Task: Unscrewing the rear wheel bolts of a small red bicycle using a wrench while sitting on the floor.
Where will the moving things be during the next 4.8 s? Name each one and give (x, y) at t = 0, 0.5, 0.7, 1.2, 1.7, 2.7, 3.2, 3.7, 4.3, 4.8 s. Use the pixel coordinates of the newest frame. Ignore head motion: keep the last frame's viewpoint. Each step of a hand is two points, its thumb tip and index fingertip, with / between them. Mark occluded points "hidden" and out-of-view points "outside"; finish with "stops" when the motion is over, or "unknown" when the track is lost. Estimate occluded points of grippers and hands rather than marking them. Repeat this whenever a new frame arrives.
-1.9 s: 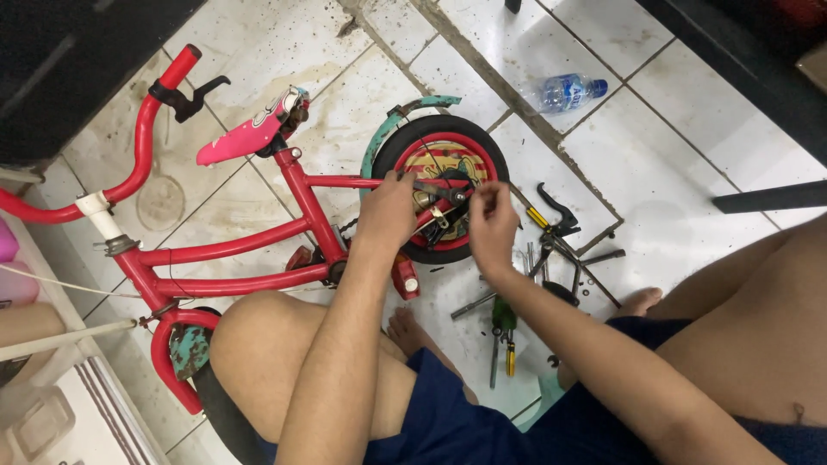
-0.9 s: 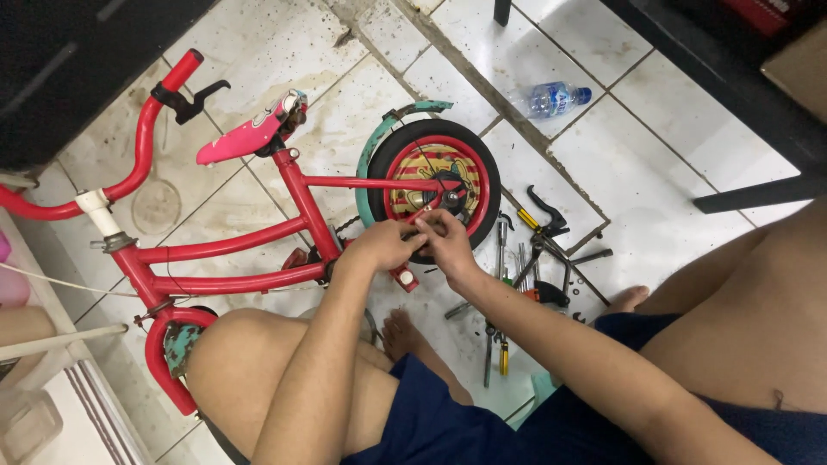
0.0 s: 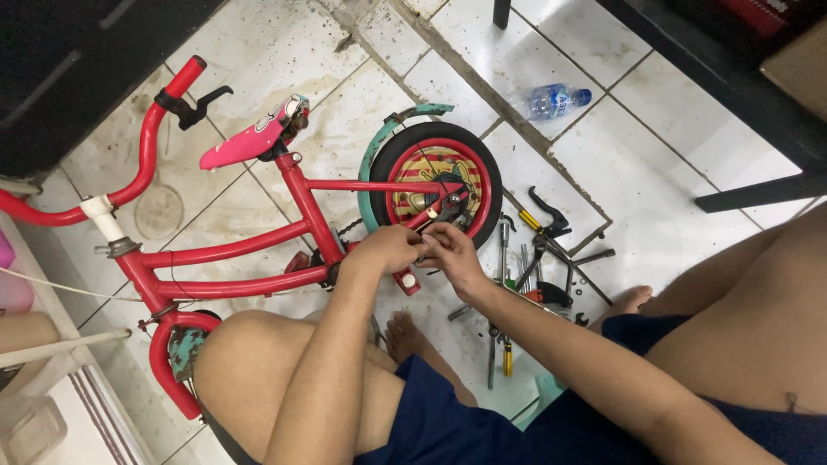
small dark metal wrench: (437, 216) (435, 221) (442, 223) (448, 221) (453, 219) (455, 216) (464, 214) hidden hidden hidden
left hand: (426, 250)/(420, 245) (423, 254)/(412, 245) (417, 254)/(412, 244) (429, 255)/(416, 258) (444, 285)/(409, 265) (437, 290)/(410, 265) (438, 289)/(408, 266) (434, 291)/(405, 265) stops
right hand: (425, 237)/(425, 232) (427, 237)/(428, 230) (425, 229)/(447, 223) (436, 229)/(448, 222) (455, 230)/(450, 221) (462, 228)/(457, 223) (475, 217)/(470, 214) (479, 235)/(492, 250) (446, 198)/(458, 200) (461, 215)/(448, 197)

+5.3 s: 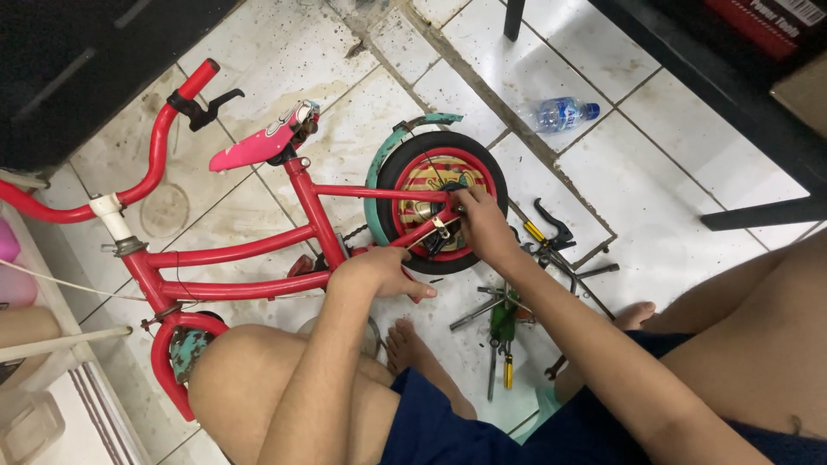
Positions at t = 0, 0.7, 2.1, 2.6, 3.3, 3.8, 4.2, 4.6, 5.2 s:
small dark metal wrench: hidden (473, 214) (472, 212) (468, 206) (464, 214) (467, 214) (474, 210) (457, 198) (467, 197)
left hand: (435, 296)/(408, 262) (434, 297)/(410, 262) (423, 291)/(397, 267) (418, 291)/(399, 247) (415, 320)/(398, 295) (422, 291)/(419, 267) (424, 309)/(415, 261) (397, 311)/(380, 278) (395, 325)/(391, 312)
right hand: (463, 216)/(453, 202) (464, 234)/(475, 205) (469, 223)/(477, 214) (469, 217)/(470, 217) (463, 221)/(462, 224) (462, 224)/(460, 226) (471, 230)/(470, 217) (470, 214)/(476, 207) (473, 212)/(476, 208)

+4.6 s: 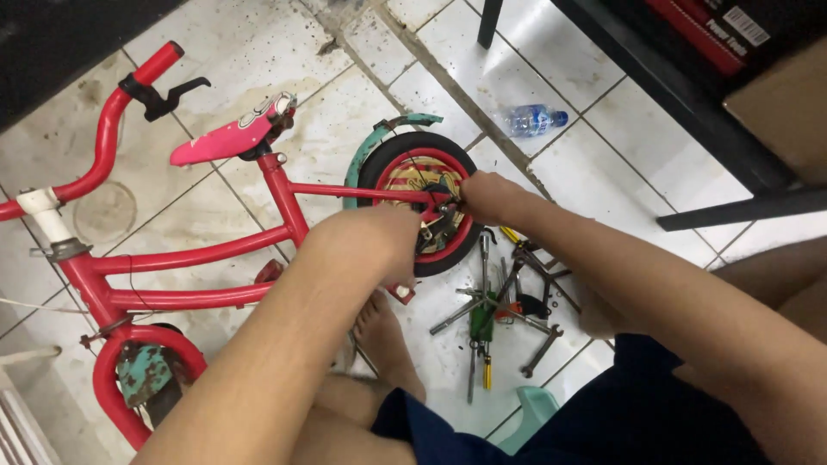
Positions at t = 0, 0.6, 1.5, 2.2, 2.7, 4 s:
left hand: (411, 296)/(390, 265) (397, 318)/(389, 307) (416, 293)/(400, 273) (414, 291)/(397, 265) stops

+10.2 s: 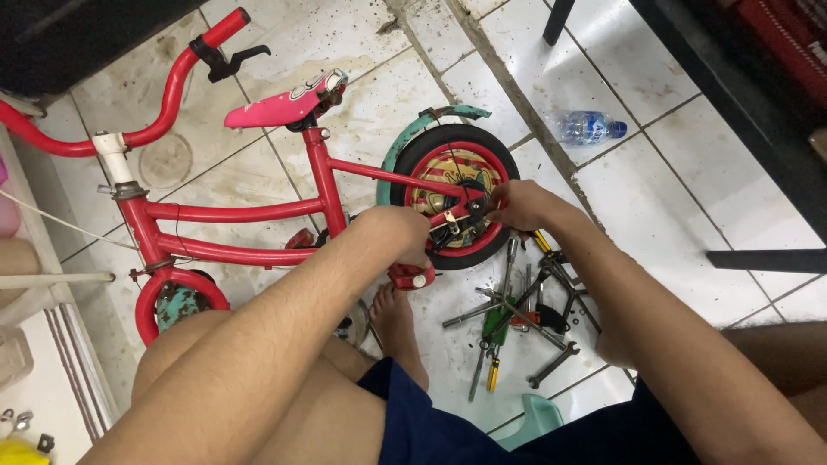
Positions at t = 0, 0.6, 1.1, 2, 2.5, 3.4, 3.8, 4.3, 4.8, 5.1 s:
left hand: (423, 271)/(402, 254) (421, 270)/(398, 256) (422, 270)/(401, 254) (423, 270)/(405, 251) (416, 274)/(399, 258) (393, 290)/(371, 265) (410, 286)/(385, 258) (411, 293)/(387, 264) (417, 291)/(392, 265) (418, 289)/(393, 263)

